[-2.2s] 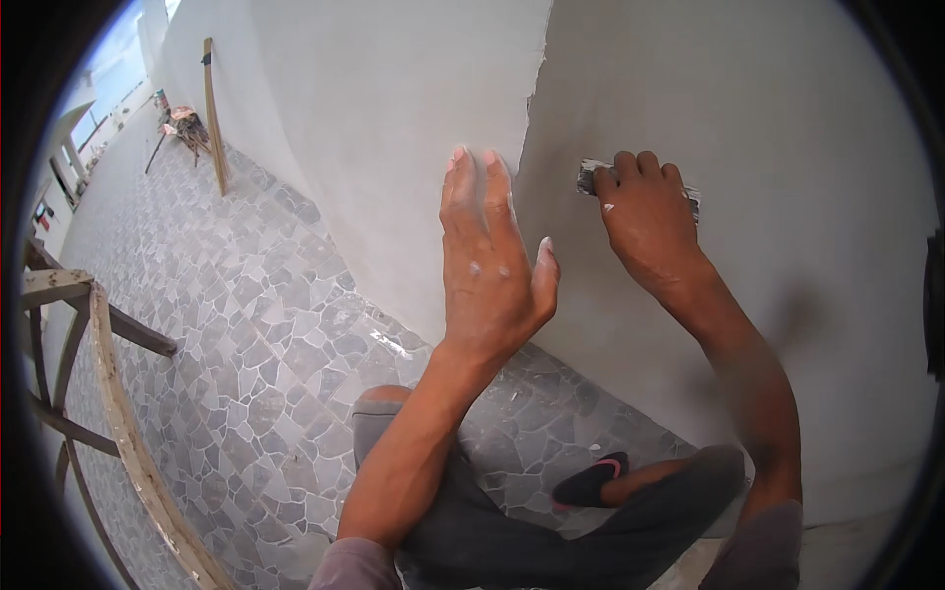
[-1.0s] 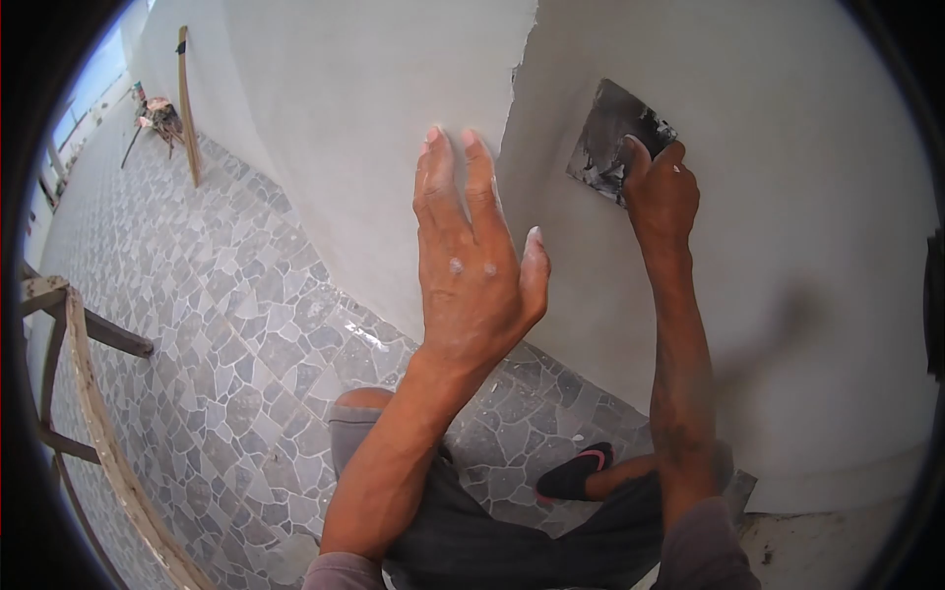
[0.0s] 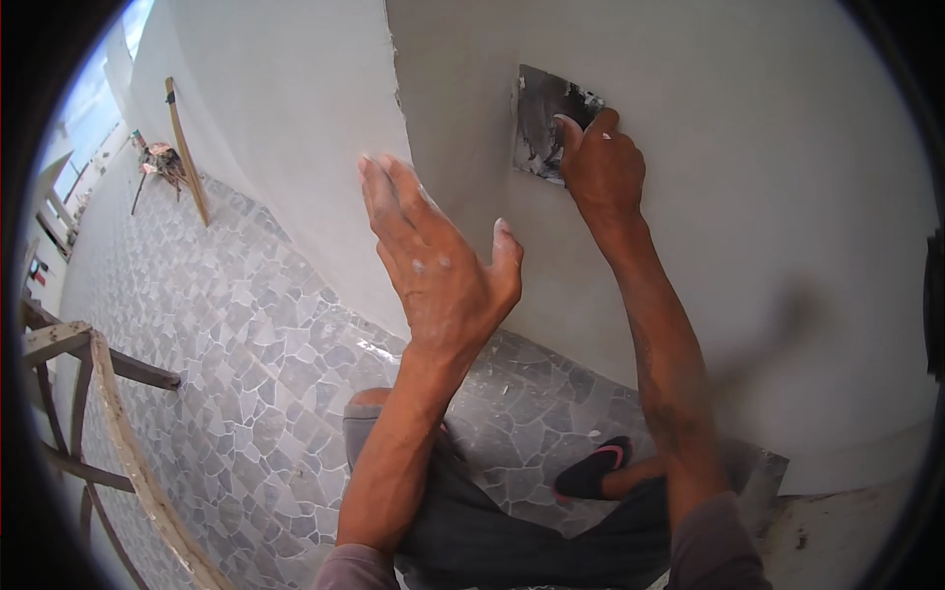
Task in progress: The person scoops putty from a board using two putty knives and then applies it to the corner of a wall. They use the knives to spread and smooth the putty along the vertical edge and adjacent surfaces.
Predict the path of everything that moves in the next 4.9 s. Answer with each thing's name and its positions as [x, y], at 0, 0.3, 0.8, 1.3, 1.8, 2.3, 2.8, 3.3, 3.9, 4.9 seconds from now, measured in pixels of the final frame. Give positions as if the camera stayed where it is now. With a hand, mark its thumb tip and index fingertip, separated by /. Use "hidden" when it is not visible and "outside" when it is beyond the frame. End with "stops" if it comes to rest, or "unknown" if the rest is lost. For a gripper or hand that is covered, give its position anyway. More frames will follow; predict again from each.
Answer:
wide metal putty knife: [557, 124] [567, 159] [556, 109] [558, 105] [551, 111] [544, 125] [547, 161] [556, 138] [561, 124] [562, 119]
left hand: [491, 227]/[400, 159] [470, 235]/[388, 157] [468, 236]/[385, 158] [481, 234]/[395, 158] [491, 226]/[410, 152] [473, 234]/[400, 154] [474, 237]/[404, 155] unknown
right hand: [558, 122]/[595, 132] [580, 151]/[600, 155] [575, 110]/[593, 115] [571, 104]/[593, 112] [575, 108]/[588, 115] [567, 124]/[575, 117] [560, 161]/[572, 161] [569, 140]/[579, 147] [574, 127]/[583, 128] [536, 144]/[526, 117]

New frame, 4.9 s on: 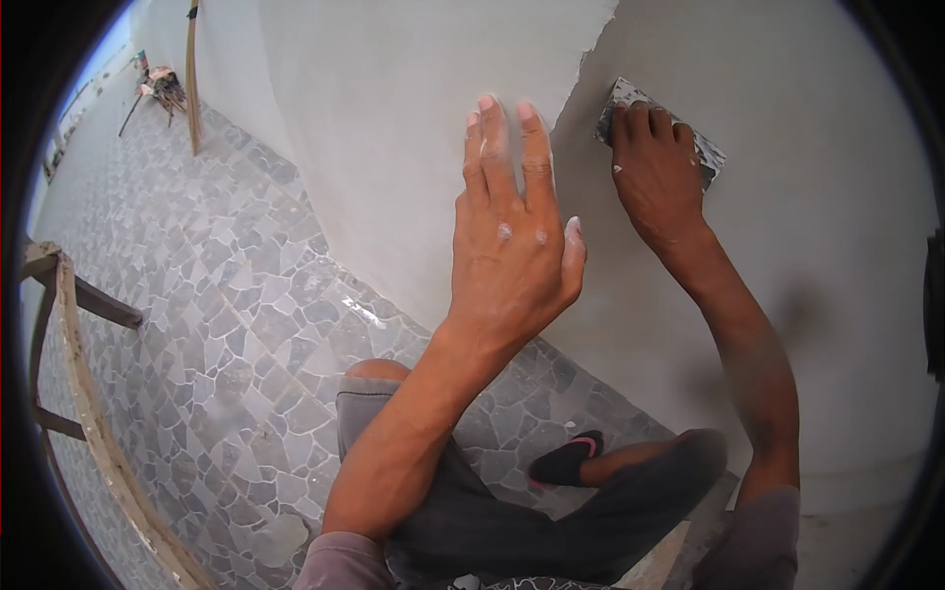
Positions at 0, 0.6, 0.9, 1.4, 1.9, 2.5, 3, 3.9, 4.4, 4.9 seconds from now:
wide metal putty knife: [661, 133] [658, 151] [690, 85] [663, 147] [678, 115] [537, 283] [586, 259] [490, 334] [486, 326] [510, 306]
left hand: [562, 223]/[531, 111] [560, 222]/[527, 109] [560, 222]/[531, 108] [543, 213]/[530, 106] [504, 178]/[521, 112] [540, 189]/[594, 157] [604, 199]/[642, 175] [558, 418]/[572, 394] [568, 403]/[584, 376] [573, 409]/[586, 380]
right hand: [631, 146]/[630, 119] [636, 156]/[635, 134] [662, 93]/[664, 75] [641, 158]/[643, 129] [652, 116]/[650, 86] [536, 291]/[532, 274] [596, 266]/[595, 254] [498, 326]/[501, 328] [496, 313]/[492, 313] [518, 291]/[513, 288]

